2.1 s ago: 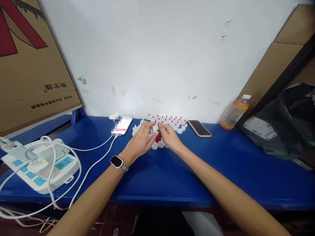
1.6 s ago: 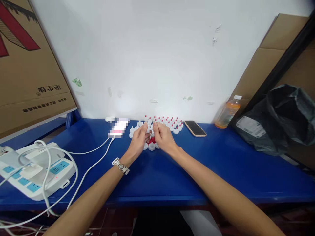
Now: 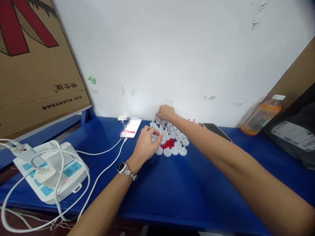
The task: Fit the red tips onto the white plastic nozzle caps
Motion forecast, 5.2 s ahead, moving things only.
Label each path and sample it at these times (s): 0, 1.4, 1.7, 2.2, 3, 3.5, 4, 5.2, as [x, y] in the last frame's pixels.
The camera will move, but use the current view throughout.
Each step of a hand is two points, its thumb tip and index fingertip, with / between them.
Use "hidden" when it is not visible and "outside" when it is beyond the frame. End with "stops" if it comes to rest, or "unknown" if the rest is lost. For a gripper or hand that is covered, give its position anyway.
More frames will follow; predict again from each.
white plastic nozzle cap: [158, 121] [154, 127] [166, 131] hidden hidden hidden hidden hidden
white plastic nozzle cap: hidden hidden hidden hidden [166, 119] [170, 132] [173, 136] hidden
left hand: [162, 134]/[160, 137] [157, 123]/[161, 130] [170, 135]/[167, 129] [163, 134]/[160, 134] [165, 136]/[162, 137] [172, 137]/[170, 129] [178, 140]/[175, 132] [169, 139]/[166, 138]
right hand: [159, 115]/[160, 112] [186, 123]/[187, 136] [178, 130]/[176, 135] [166, 115]/[165, 115] [167, 115]/[167, 116] [175, 129]/[176, 136] [178, 129]/[179, 141] [167, 116]/[166, 117]

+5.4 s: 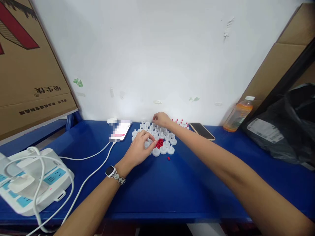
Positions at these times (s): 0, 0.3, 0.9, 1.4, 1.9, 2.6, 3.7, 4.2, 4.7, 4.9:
white plastic nozzle cap: hidden [160, 124] [158, 132] [159, 135] [145, 133] hidden hidden hidden hidden hidden
white plastic nozzle cap: hidden hidden hidden hidden hidden hidden hidden [164, 126] [164, 131] [163, 133]
left hand: [157, 141]/[155, 142] [159, 141]/[157, 143] [159, 140]/[158, 127] [160, 140]/[159, 132] [147, 127]/[149, 139] [159, 138]/[156, 138] [169, 133]/[168, 137] [159, 132]/[158, 133] [165, 137]/[168, 126] [167, 137]/[168, 128]
right hand: [155, 120]/[154, 120] [160, 121]/[160, 121] [162, 131]/[164, 141] [164, 128]/[167, 140] [165, 129]/[169, 139] [168, 157]/[169, 158] [179, 135]/[179, 136] [164, 123]/[165, 123] [168, 125]/[172, 137] [167, 125]/[172, 137]

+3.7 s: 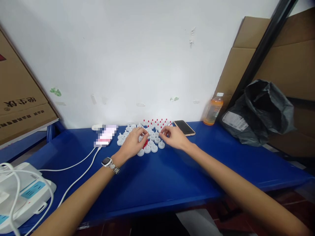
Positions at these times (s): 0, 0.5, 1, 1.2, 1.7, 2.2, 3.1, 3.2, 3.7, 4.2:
white plastic nozzle cap: hidden [148, 128] [142, 133] [141, 135] [126, 131] hidden hidden hidden hidden hidden
white plastic nozzle cap: hidden hidden hidden hidden hidden hidden [146, 124] [144, 126] [142, 135] hidden
left hand: [148, 134]/[148, 137] [139, 134]/[140, 135] [143, 138]/[145, 128] [144, 138]/[146, 130] [125, 125]/[128, 133] [140, 136]/[136, 129] [143, 136]/[139, 126] [144, 137]/[139, 125] [144, 139]/[146, 132] unknown
right hand: [159, 135]/[160, 136] [148, 124]/[148, 125] [144, 127]/[151, 137] [143, 127]/[150, 137] [144, 134]/[148, 138] [144, 123]/[146, 124] [148, 120]/[149, 123] [147, 122]/[149, 127] [145, 129]/[149, 138] [149, 127]/[153, 136]

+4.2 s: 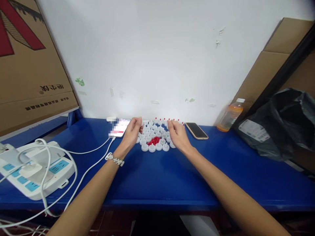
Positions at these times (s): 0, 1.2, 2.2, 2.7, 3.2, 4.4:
white plastic nozzle cap: hidden [156, 120] [157, 131] [157, 127] [149, 124] hidden
right hand: [167, 123]/[169, 132] [156, 118]/[158, 117] [161, 127]/[164, 134] [162, 125]/[164, 134] [159, 132]/[161, 135] [162, 119]/[163, 119]

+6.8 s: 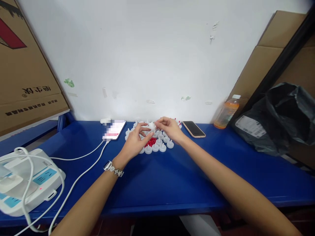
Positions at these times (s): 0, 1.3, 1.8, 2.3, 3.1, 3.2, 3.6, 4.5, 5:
white plastic nozzle cap: hidden hidden hidden hidden hidden hidden [175, 133] [162, 126] [151, 126]
left hand: [152, 132]/[149, 126] [154, 133]/[153, 125] [158, 136]/[160, 129] [149, 122]/[144, 136] [151, 133]/[151, 127] [156, 134]/[155, 128] [169, 129]/[168, 128] [164, 132]/[164, 123] [149, 123]/[150, 130]
right hand: [155, 122]/[156, 124] [157, 128]/[158, 130] [159, 125]/[159, 136] [154, 128]/[157, 137] [158, 129]/[155, 133] [161, 126]/[159, 129] [175, 131]/[176, 131] [166, 122]/[168, 125] [157, 120]/[160, 132]

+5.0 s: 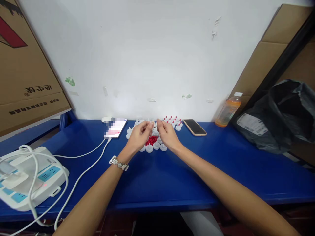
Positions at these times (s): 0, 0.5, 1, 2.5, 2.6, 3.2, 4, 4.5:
white plastic nozzle cap: hidden hidden hidden [157, 124] [156, 124] [159, 126] [141, 123] [162, 130]
left hand: [151, 122]/[152, 128] [152, 130]/[150, 126] [155, 128]/[154, 128] [159, 129]/[159, 121] [159, 129]/[159, 122] [160, 131]/[161, 120] [144, 117]/[143, 127] [162, 132]/[159, 130]
right hand: [159, 118]/[161, 130] [159, 124]/[156, 128] [163, 115]/[161, 116] [160, 120]/[161, 124] [159, 122]/[161, 128] [162, 121]/[167, 129] [160, 125]/[163, 133] [166, 128]/[167, 130]

